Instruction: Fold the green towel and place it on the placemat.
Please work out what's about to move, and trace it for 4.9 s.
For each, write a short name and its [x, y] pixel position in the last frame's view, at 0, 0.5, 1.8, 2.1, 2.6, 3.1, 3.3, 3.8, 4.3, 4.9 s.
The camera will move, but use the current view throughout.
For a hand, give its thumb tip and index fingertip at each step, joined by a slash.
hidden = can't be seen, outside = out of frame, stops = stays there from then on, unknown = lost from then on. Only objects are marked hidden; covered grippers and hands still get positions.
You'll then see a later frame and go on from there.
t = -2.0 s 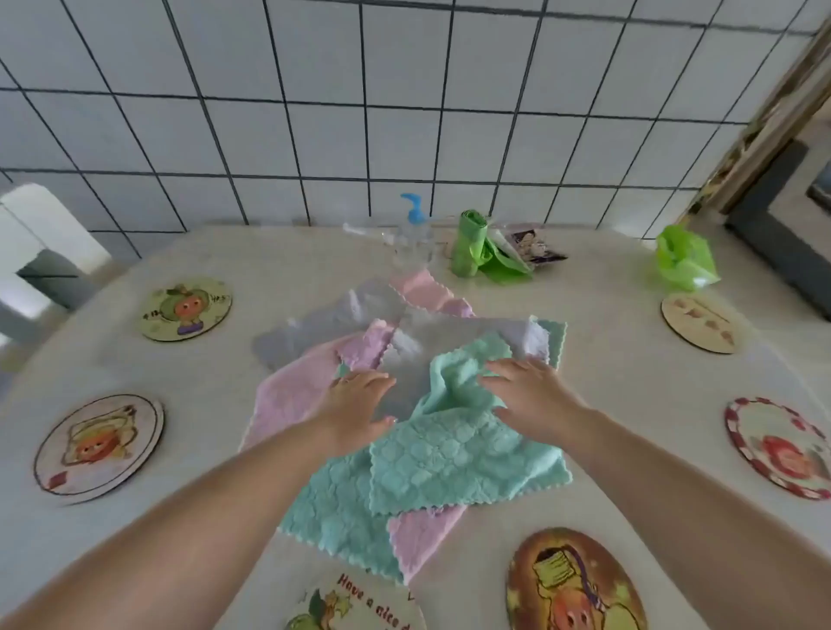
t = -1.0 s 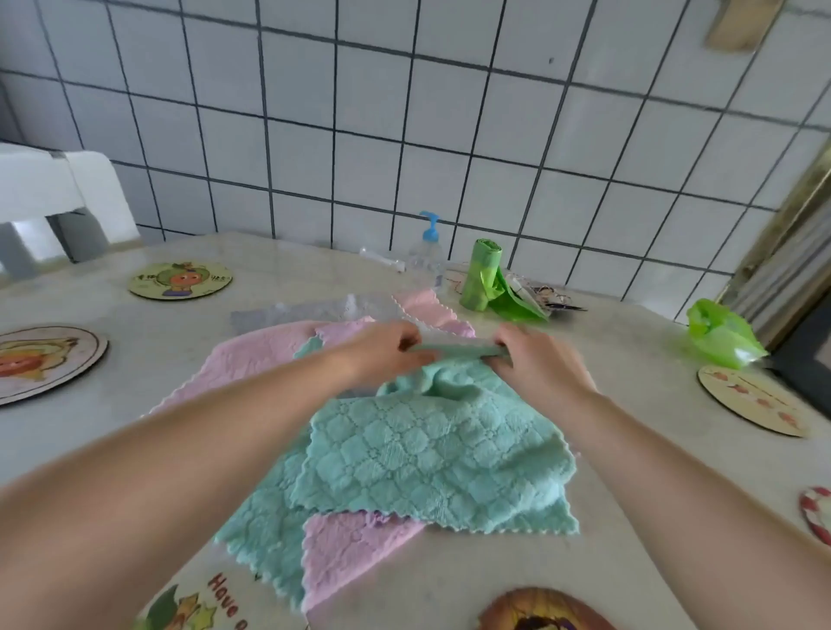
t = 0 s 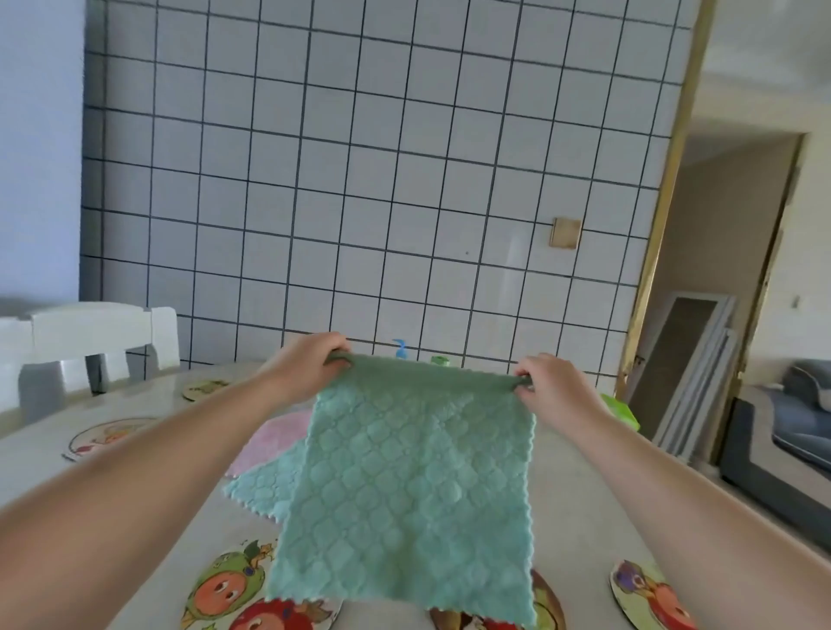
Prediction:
green towel with pink backing: [415, 481] [412, 436] [399, 593] [398, 593] [392, 590] [395, 592] [388, 586] [386, 590] [431, 554] outside
left hand: [347, 362]/[348, 369] [318, 381]/[312, 386] [315, 530]/[299, 525] [314, 531]/[305, 510] [378, 595]/[371, 567] [348, 595]/[346, 579] outside outside [357, 559]/[366, 561] [423, 595]/[440, 545]
right hand: [518, 386]/[514, 377] [522, 410]/[520, 421] [482, 540]/[487, 545] [480, 536]/[485, 519] [404, 599]/[404, 553] [459, 581]/[457, 550] [415, 534]/[401, 525] [387, 549]/[389, 546] [437, 486]/[427, 462] [493, 598]/[469, 542]

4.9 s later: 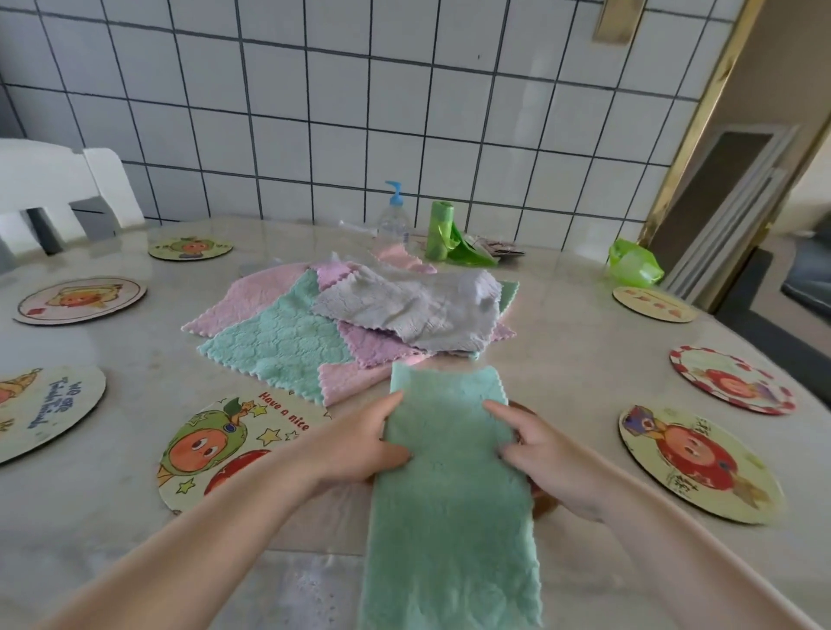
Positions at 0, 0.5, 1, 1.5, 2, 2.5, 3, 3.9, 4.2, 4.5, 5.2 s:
green towel with pink backing: [451, 481] [453, 503] [453, 517] [452, 459] [450, 424] [449, 421] [444, 427] [446, 417] [433, 389] [375, 302] [204, 242]
left hand: [417, 448]/[437, 400] [360, 547]/[425, 504] [364, 571]/[420, 539] [401, 468]/[424, 456] [412, 409]/[416, 378] [409, 398]/[398, 346] [435, 417]/[422, 370] [412, 429]/[417, 377] [388, 408]/[396, 353] [330, 320]/[342, 275] [164, 245]/[182, 223]
right hand: [495, 447]/[470, 395] [544, 525]/[501, 481] [521, 541]/[485, 522] [510, 486]/[493, 464] [501, 405]/[486, 360] [492, 388]/[494, 358] [452, 412]/[458, 376] [472, 435]/[482, 384] [470, 401]/[481, 354] [418, 302]/[420, 280] [237, 244]/[231, 232]

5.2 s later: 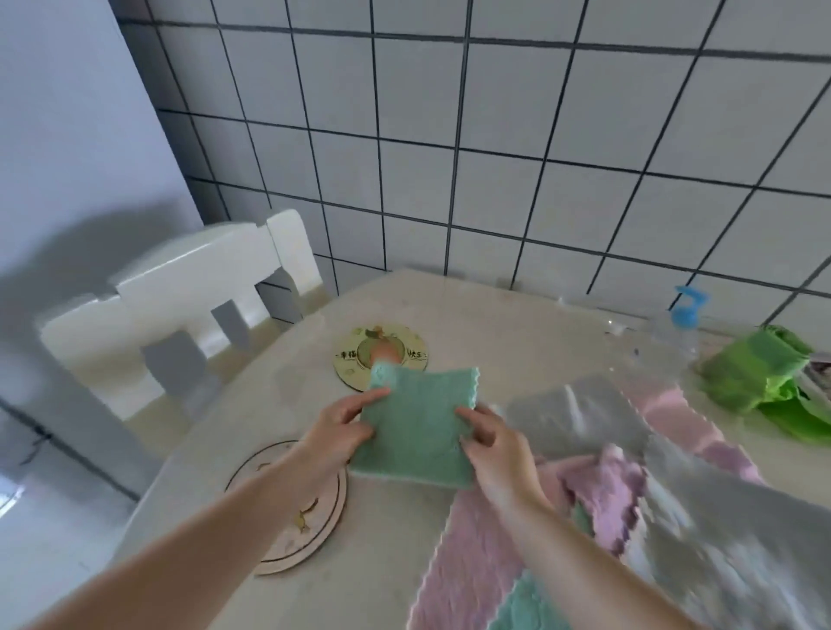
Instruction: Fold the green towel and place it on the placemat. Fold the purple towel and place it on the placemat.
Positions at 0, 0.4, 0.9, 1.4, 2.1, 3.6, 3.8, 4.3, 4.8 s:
green towel with pink backing: [417, 426] [380, 358] [385, 353] [387, 350] [375, 356] stops
purple towel with grey backing: [734, 546] [734, 546] [734, 546] [734, 546] [734, 546] outside outside outside outside
left hand: [369, 432]/[391, 395] [341, 364]/[358, 329] [353, 352]/[360, 333] [371, 367]/[376, 349] [547, 569]/[558, 562] outside unknown
right hand: [463, 440]/[452, 406] [402, 381]/[405, 347] [396, 362]/[406, 337] [403, 375]/[415, 349] [611, 615]/[592, 568] outside unknown

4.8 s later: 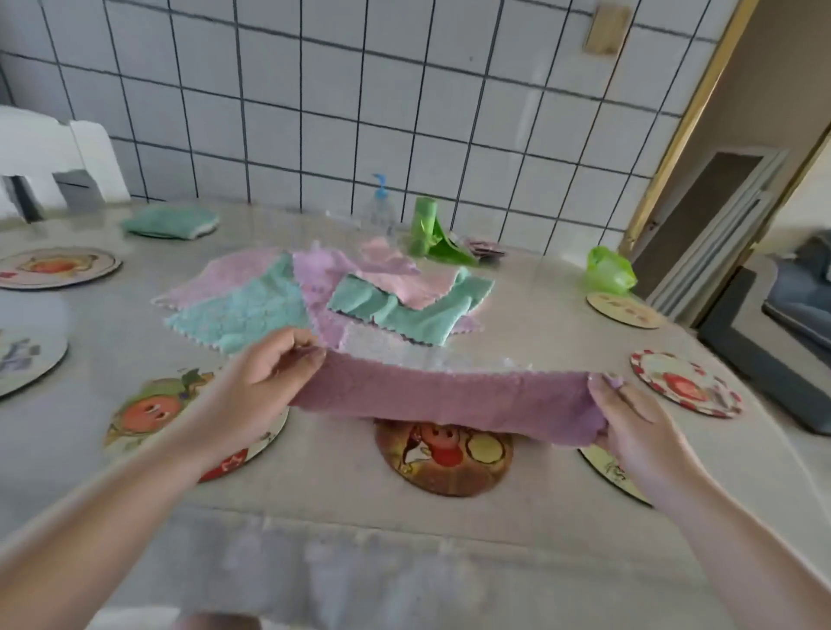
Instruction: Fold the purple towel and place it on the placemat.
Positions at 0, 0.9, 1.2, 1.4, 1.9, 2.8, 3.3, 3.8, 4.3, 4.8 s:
purple towel with grey backing: [448, 396] [440, 457] [439, 452] [437, 447] [441, 442] [435, 441] [446, 443] [451, 437] [484, 466] [438, 490]
left hand: [331, 352]/[333, 364] [335, 379]/[342, 362] [339, 371]/[342, 344] [341, 365]/[343, 342] [345, 360]/[350, 332] [376, 432]/[374, 377] [433, 473]/[446, 472] [427, 459]/[438, 469] [389, 392]/[401, 398] [401, 433]/[404, 372]
right hand: [583, 370]/[567, 393] [552, 397]/[539, 412] [539, 389]/[537, 412] [535, 384]/[534, 406] [551, 378]/[547, 370] [500, 438]/[507, 397] [443, 386]/[438, 386] [452, 377]/[454, 376] [496, 397]/[461, 359] [475, 432]/[467, 384]

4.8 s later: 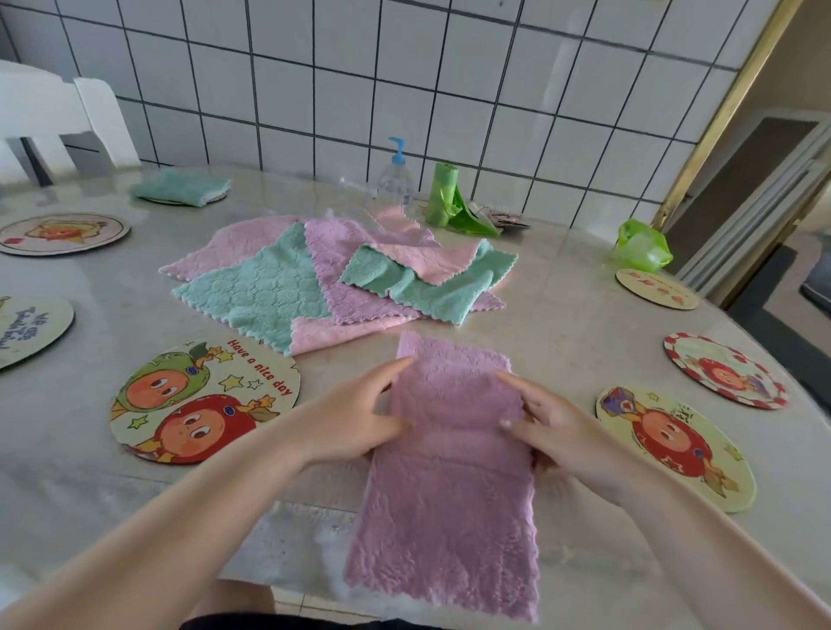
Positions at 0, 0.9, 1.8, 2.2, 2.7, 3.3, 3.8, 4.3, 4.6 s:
purple towel with grey backing: [451, 468] [449, 475] [454, 395] [457, 394] [453, 397] [451, 397] [411, 327] [95, 260] [64, 217]
left hand: [417, 418]/[421, 352] [367, 501]/[427, 467] [406, 379]/[421, 352] [406, 373]/[420, 323] [437, 401]/[437, 350] [410, 391]/[422, 365] [348, 331]/[370, 284] [25, 261]/[42, 216] outside/[2, 176]
right hand: [496, 418]/[488, 367] [539, 511]/[478, 465] [507, 390]/[505, 341] [516, 386]/[514, 350] [475, 398]/[471, 359] [502, 420]/[480, 391] [452, 370]/[444, 319] [148, 273]/[130, 241] [97, 244]/[102, 220]

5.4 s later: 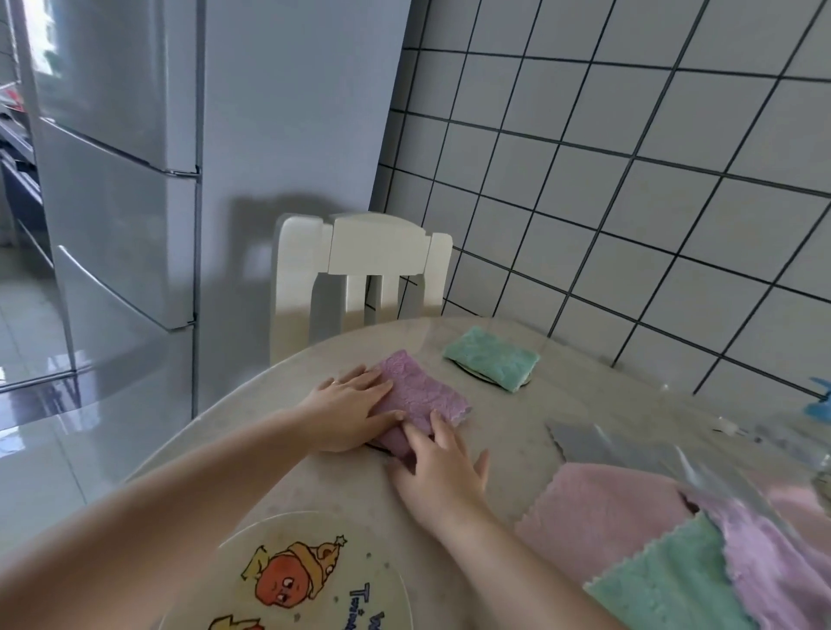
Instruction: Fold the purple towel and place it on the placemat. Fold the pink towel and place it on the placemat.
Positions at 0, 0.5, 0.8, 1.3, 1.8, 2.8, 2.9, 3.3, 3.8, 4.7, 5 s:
purple towel with grey backing: [413, 399] [393, 388] [403, 405] stops
left hand: [404, 413]/[394, 376] [450, 422]/[463, 410] [668, 628]/[679, 614] outside outside outside outside unknown
right hand: [388, 452]/[399, 412] [484, 496]/[474, 437] outside outside outside unknown

